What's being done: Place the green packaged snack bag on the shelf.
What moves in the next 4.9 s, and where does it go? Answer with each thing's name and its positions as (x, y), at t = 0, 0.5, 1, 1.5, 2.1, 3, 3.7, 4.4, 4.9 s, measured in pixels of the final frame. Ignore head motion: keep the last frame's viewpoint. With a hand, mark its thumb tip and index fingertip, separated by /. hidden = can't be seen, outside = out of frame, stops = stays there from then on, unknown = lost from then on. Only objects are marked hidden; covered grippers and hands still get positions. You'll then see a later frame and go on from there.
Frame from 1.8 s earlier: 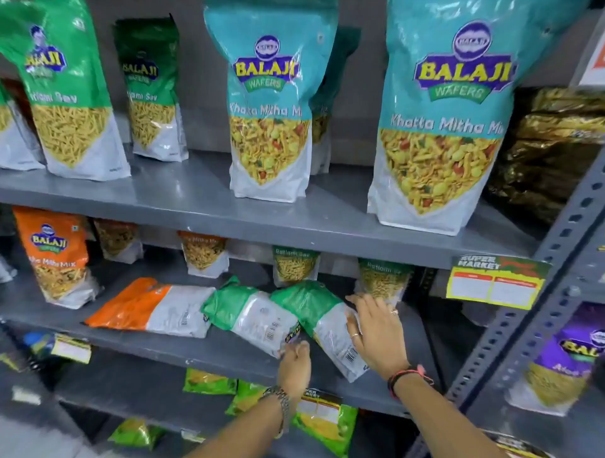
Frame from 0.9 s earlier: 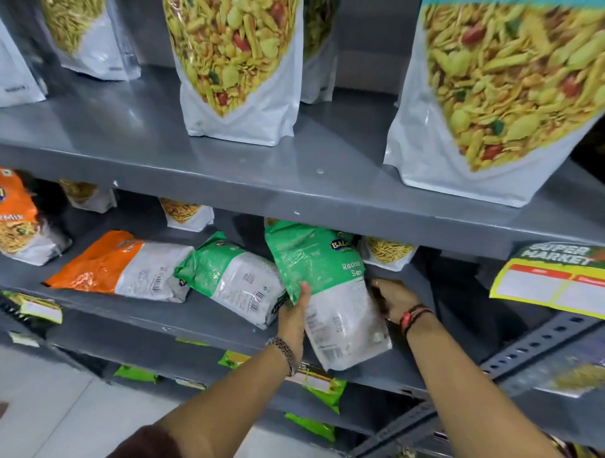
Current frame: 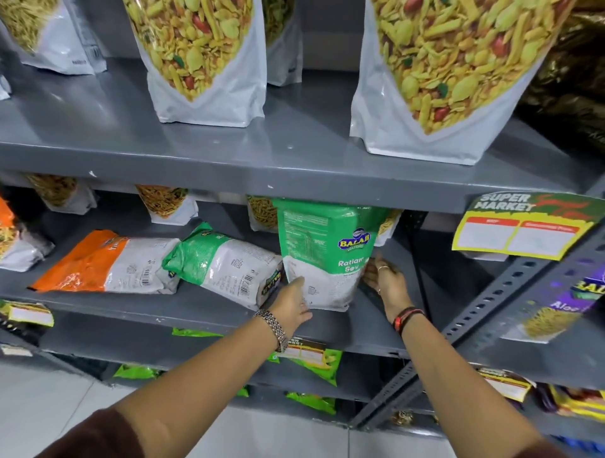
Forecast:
green Balaji Ratlami Sev bag: (326, 251) (351, 261) (351, 260) (372, 253) (384, 254) stops
green Balaji Ratlami Sev bag: (224, 265) (224, 265) (224, 265) (224, 265) (224, 265) (219, 246) (226, 243) (222, 250) (224, 246)
left hand: (306, 278)/(307, 287) (321, 258)/(325, 265) (330, 281)/(328, 295) (325, 247)/(334, 269) (249, 303)/(252, 321) (191, 242)/(197, 248) (203, 261)/(210, 273) (194, 237)/(209, 252) (203, 271)/(221, 280)
right hand: (376, 259)/(362, 258) (363, 283)/(351, 300) (403, 245)/(360, 251) (427, 280)/(394, 275) (298, 276)/(288, 271) (271, 250)/(263, 245) (274, 245)/(264, 256) (261, 257)/(242, 278) (270, 231)/(256, 241)

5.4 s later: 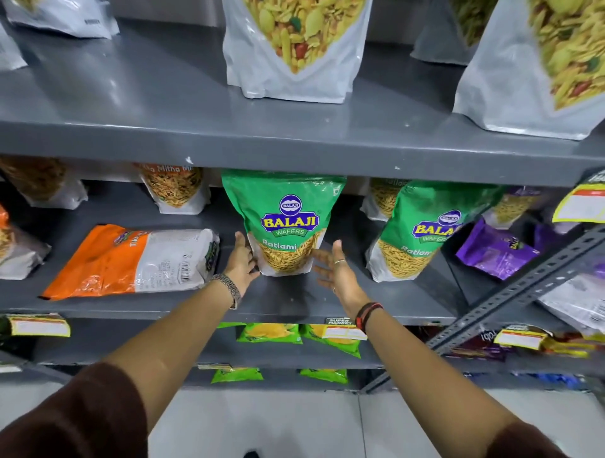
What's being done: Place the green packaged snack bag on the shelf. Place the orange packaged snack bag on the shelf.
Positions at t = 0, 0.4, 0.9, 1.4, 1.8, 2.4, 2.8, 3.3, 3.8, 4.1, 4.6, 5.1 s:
orange Balaji Tikha Mitha Mix bag: (135, 261) (135, 261) (148, 264) (138, 261) (117, 223) (141, 221) (139, 230) (138, 229) (151, 219) (162, 215) stops
orange Balaji Tikha Mitha Mix bag: (14, 246) (14, 246) (14, 246) (14, 246) (14, 246) (14, 246) (14, 246) (14, 246) (14, 246) (14, 246) (14, 246) outside
left hand: (241, 232)/(257, 244) (209, 292)/(220, 290) (110, 279)/(123, 288) (72, 270)/(84, 276) (27, 207)/(40, 211) (93, 249)/(112, 253) (107, 228)/(136, 243) (107, 277)/(126, 276) (106, 240)/(136, 239) (111, 236)/(137, 244) outside outside
right hand: (334, 244)/(311, 252) (262, 270)/(248, 269) (147, 217)/(150, 221) (150, 234)/(157, 238) (168, 226)/(162, 225) (177, 239)/(164, 241) (133, 261)/(121, 270) (176, 197)/(167, 213) (210, 218)/(192, 223) (210, 244)/(208, 253) (93, 269)/(87, 266) outside/(9, 242)

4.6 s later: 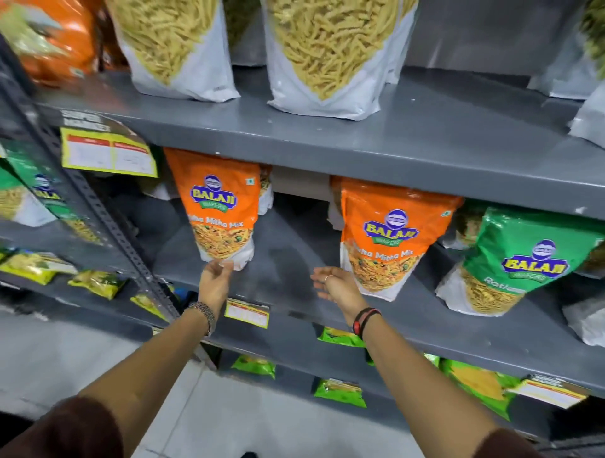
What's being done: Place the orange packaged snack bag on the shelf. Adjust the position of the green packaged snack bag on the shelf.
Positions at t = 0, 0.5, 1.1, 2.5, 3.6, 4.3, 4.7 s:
orange Balaji Tikha Mitha Mix bag: (389, 238) (389, 238) (389, 238) (364, 236) (332, 231) stops
left hand: (233, 266)/(234, 268) (203, 257)/(193, 231) (210, 246)/(205, 223) (332, 268)/(332, 250) (419, 307)/(407, 293) (464, 271)/(451, 255) (451, 254)/(463, 258)
right hand: (319, 276)/(312, 271) (220, 252)/(241, 239) (225, 241)/(244, 231) (375, 269)/(385, 262) (513, 324)/(525, 313) (539, 286)/(535, 272) (545, 272)/(550, 270)

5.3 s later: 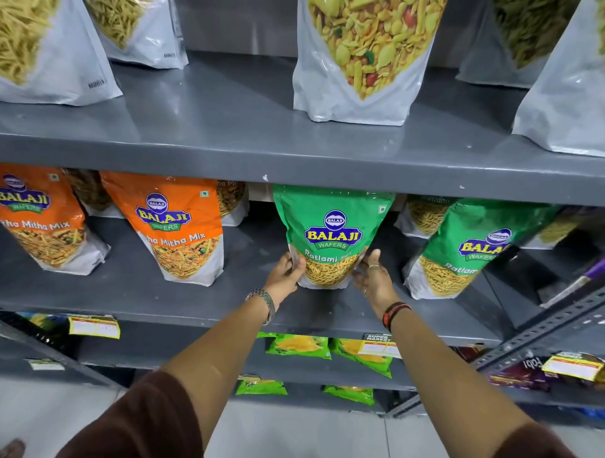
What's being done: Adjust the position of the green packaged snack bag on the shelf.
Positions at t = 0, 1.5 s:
green Balaji Ratlami Sev bag: (473, 248) (437, 243)
left hand: (305, 258)/(305, 255) (420, 273)/(410, 270)
right hand: (373, 250)/(354, 253) (492, 265)/(473, 266)

